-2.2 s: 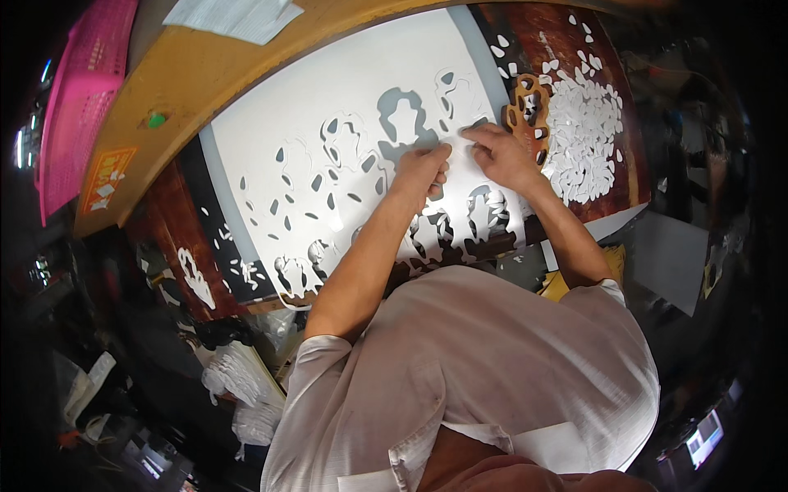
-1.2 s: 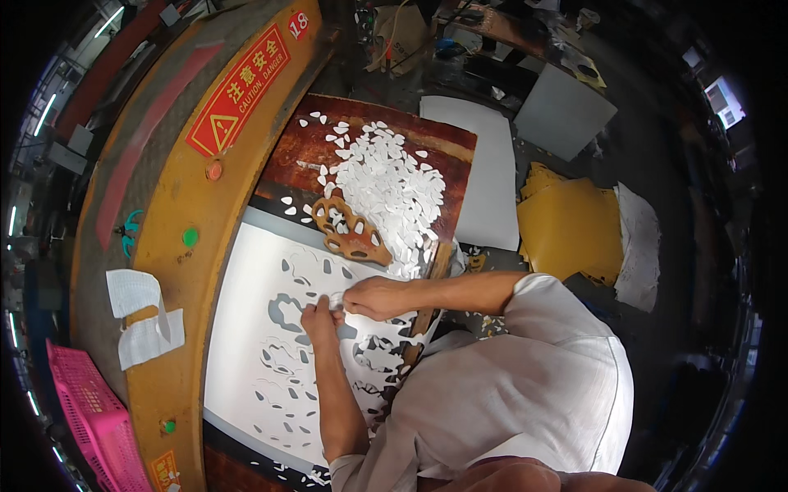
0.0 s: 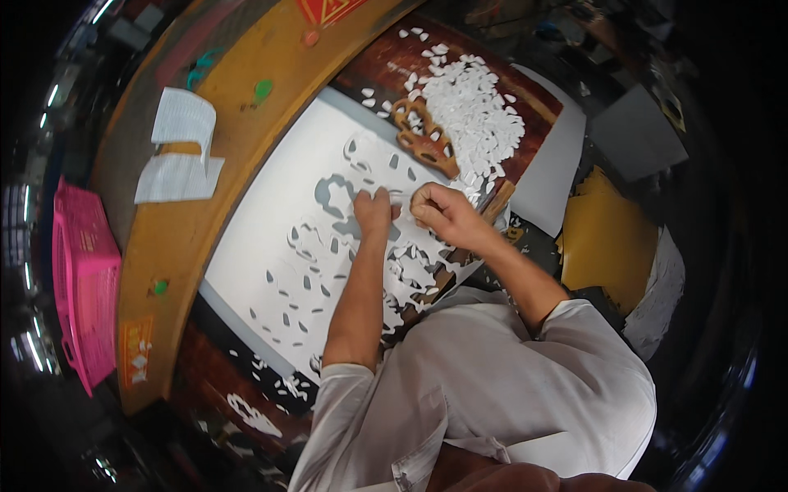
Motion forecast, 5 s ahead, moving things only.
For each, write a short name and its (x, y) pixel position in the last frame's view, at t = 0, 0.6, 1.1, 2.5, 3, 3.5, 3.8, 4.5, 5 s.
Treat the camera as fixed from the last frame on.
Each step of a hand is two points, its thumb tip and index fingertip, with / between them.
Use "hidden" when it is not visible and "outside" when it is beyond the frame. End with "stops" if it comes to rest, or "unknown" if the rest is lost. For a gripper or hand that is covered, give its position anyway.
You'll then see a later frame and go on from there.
bunch of white cut-out pieces: (382, 176) (376, 173) (289, 176) (327, 235) (314, 251) (321, 251) (268, 255) (293, 337) (310, 352)
left hand: (382, 187)/(380, 197) (416, 206)/(375, 186) (254, 207)/(272, 215) (349, 251)/(337, 235) (329, 262)/(322, 248) (373, 268)/(360, 244) (247, 273)/(248, 263) (265, 332)/(271, 313) (291, 349)/(291, 326)
right hand: (419, 219)/(421, 219) (433, 204)/(435, 211) (437, 194)/(436, 200) (382, 267)/(385, 262) (385, 265)/(390, 263) (386, 269)/(374, 264) (382, 267)/(375, 272) (341, 311)/(329, 292) (327, 327)/(329, 324)

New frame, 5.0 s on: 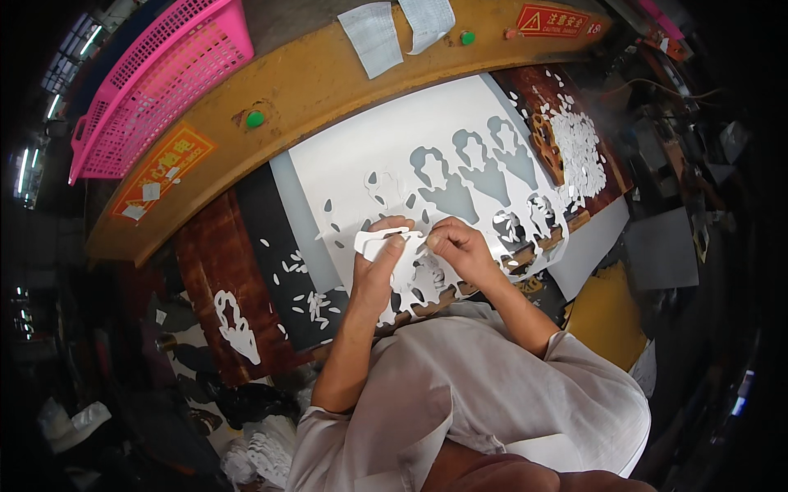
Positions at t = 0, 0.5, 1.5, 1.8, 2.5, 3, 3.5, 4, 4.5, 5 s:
bunch of white cut-out pieces: (400, 258) (388, 268) (386, 215) (386, 210) (216, 196) (353, 235) (291, 201) (339, 230) (183, 200) (250, 228)
left hand: (398, 237)/(400, 219) (378, 257)/(391, 236) (427, 241)/(433, 214) (421, 235)/(433, 211) (209, 174)/(218, 165) (391, 260)/(399, 242) (310, 214)/(320, 183) (384, 260)/(378, 239) (148, 194)/(161, 178) (213, 193)/(245, 181)
right hand: (431, 241)/(428, 242) (432, 255)/(428, 256) (437, 234)/(429, 238) (435, 232)/(425, 233) (449, 241)/(457, 242) (404, 267)/(410, 266) (390, 273)/(409, 273) (393, 269)/(407, 266) (399, 276)/(413, 277) (374, 219)/(366, 189)

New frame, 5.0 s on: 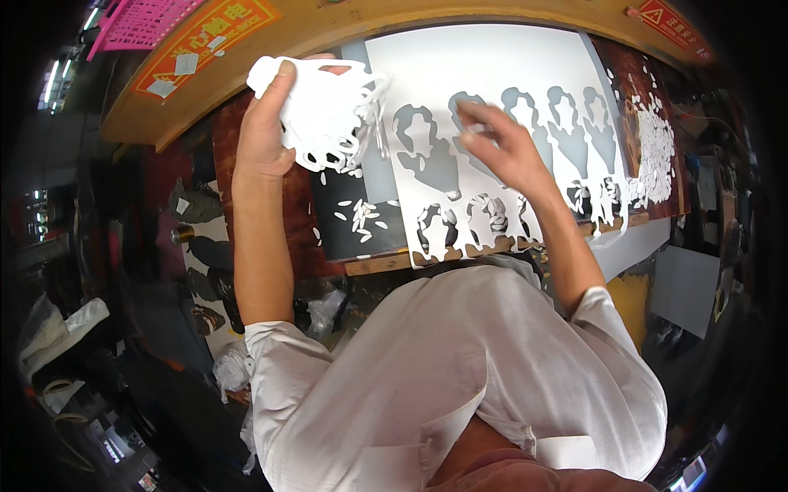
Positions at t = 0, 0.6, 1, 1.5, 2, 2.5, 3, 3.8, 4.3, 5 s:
bunch of white cut-out pieces: (323, 111) (403, 144) (442, 187) (450, 249) (307, 199) (213, 192) (253, 182) (264, 227) (262, 235) (269, 239)
left hand: (286, 63)/(327, 59) (395, 104)/(408, 86) (405, 124)/(440, 124) (387, 179)/(467, 182) (321, 211)/(316, 191) (249, 266)/(256, 254) (276, 223)/(279, 216) (308, 268)/(307, 264) (292, 261)/(283, 248) (290, 262)/(288, 264)
right hand: (464, 139)/(460, 106) (456, 139)/(459, 162) (472, 161)/(467, 162) (423, 217)/(412, 198) (315, 202)/(314, 191) (219, 187)/(225, 179) (257, 149)/(256, 146) (300, 245)/(273, 242) (275, 209)/(255, 207) (270, 209)/(263, 209)

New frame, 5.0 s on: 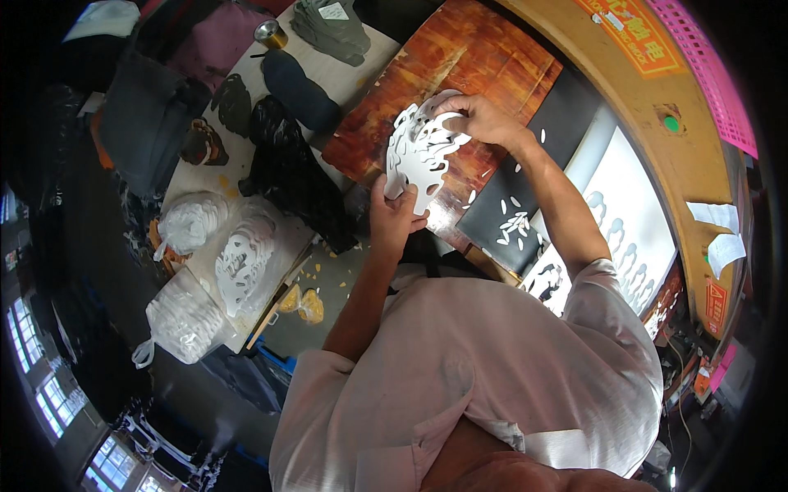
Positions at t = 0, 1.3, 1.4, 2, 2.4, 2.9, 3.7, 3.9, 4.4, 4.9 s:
large white sheet with cut-outs: (616, 240) (616, 240) (616, 240) (610, 253) (606, 268) (608, 253) (610, 255) (603, 248) (588, 228) (589, 255)
bunch of white cut-out pieces: (421, 150) (420, 145) (436, 142) (440, 152) stops
left hand: (412, 187)/(388, 178) (393, 180)/(381, 145) (388, 176)/(382, 142) (510, 211)/(494, 217) (483, 231)/(465, 231) (475, 224)/(463, 232) (506, 224)/(488, 233) (499, 218)/(482, 228) (490, 219)/(475, 230) (508, 245)/(494, 254)
right hand: (444, 124)/(435, 116) (447, 160)/(439, 98) (461, 168)/(470, 117) (604, 336)/(601, 335) (590, 357)/(582, 355) (602, 343)/(598, 339) (604, 336)/(606, 333) (605, 341)/(605, 338) (635, 310)/(640, 310) (638, 309)/(640, 313)

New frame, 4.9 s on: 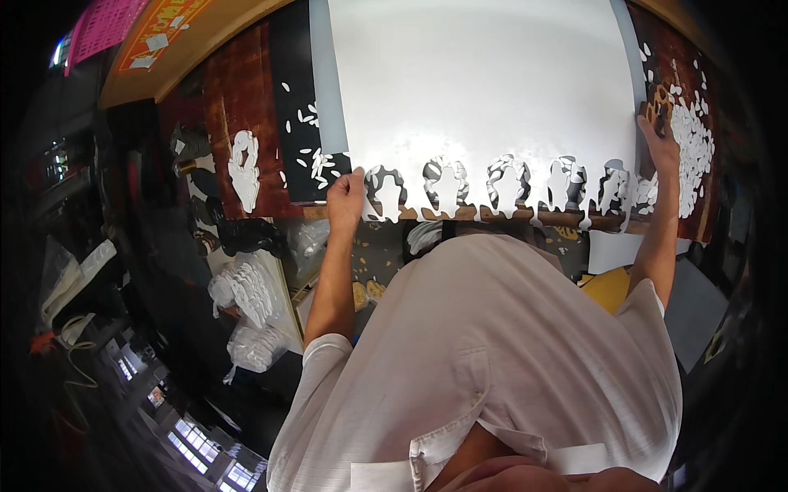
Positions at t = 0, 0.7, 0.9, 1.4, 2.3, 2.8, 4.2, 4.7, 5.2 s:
large white sheet with cut-outs: (492, 98) (497, 90) (495, 94) (508, 89) (485, 81) (485, 81) (496, 138) (470, 181) (453, 156)
orange-brown cutting die: (659, 117) (657, 128) (656, 127) (655, 129) (617, 114) (393, 76) (396, 84) hidden hidden
red-brown sliding press table with cutting mat: (474, 111) (474, 111) (474, 111) (474, 111) (474, 111) (474, 111) (466, 121) (466, 152) (443, 144)
left hand: (358, 171)/(363, 184) (349, 135)/(348, 144) (355, 128)/(339, 135) (360, 109)/(344, 99) (377, 135)/(373, 99) (392, 139)/(367, 100) (370, 159)/(356, 155) (360, 145)/(347, 140) (362, 148)/(348, 146)
right hand: (641, 114)/(662, 120) (653, 144)/(660, 139) (645, 146)/(658, 143) (635, 167)/(634, 172) (618, 120)/(623, 108) (383, 115)/(385, 91) (503, 185)/(507, 169) (600, 239)/(631, 231) (505, 181)/(512, 175)

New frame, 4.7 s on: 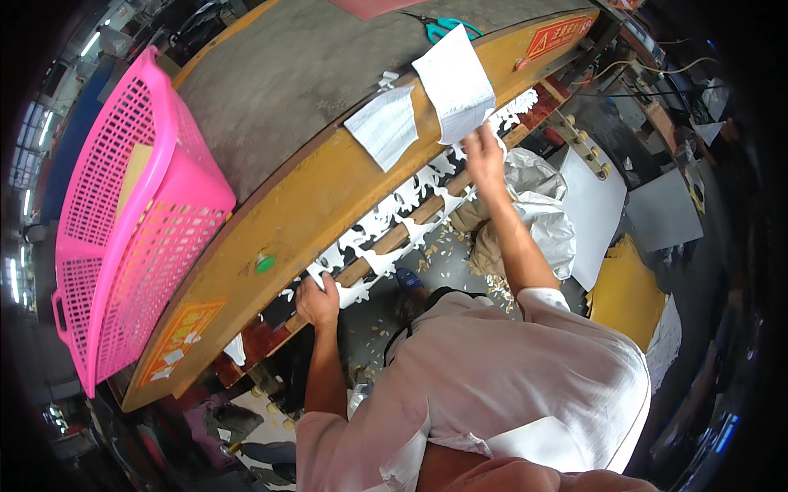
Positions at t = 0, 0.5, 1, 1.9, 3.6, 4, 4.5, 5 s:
large white sheet with cut-outs: (400, 215) (382, 220) (388, 217) (438, 257) (499, 308) (501, 299) (429, 243) (429, 243)
orange-brown cutting die: hidden hidden hidden (399, 250) hidden hidden (389, 254) (421, 212)
red-brown sliding press table with cutting mat: (394, 228) (379, 240) (386, 237) (427, 287) (489, 316) (488, 309) (426, 269) (426, 269)
left hand: (326, 272)/(316, 280) (329, 275)/(320, 284) (334, 280)/(328, 290) (387, 317)/(386, 320) (465, 334)/(463, 336) (468, 336)/(467, 338) (452, 285)/(396, 290) (450, 283)/(394, 291)
right hand: (466, 135)/(473, 117) (419, 201)/(420, 196) (427, 203)/(439, 206) (402, 269)/(382, 244) (516, 270)/(515, 266) (515, 258)/(512, 253) (410, 286)/(387, 267) (435, 230)/(415, 211)

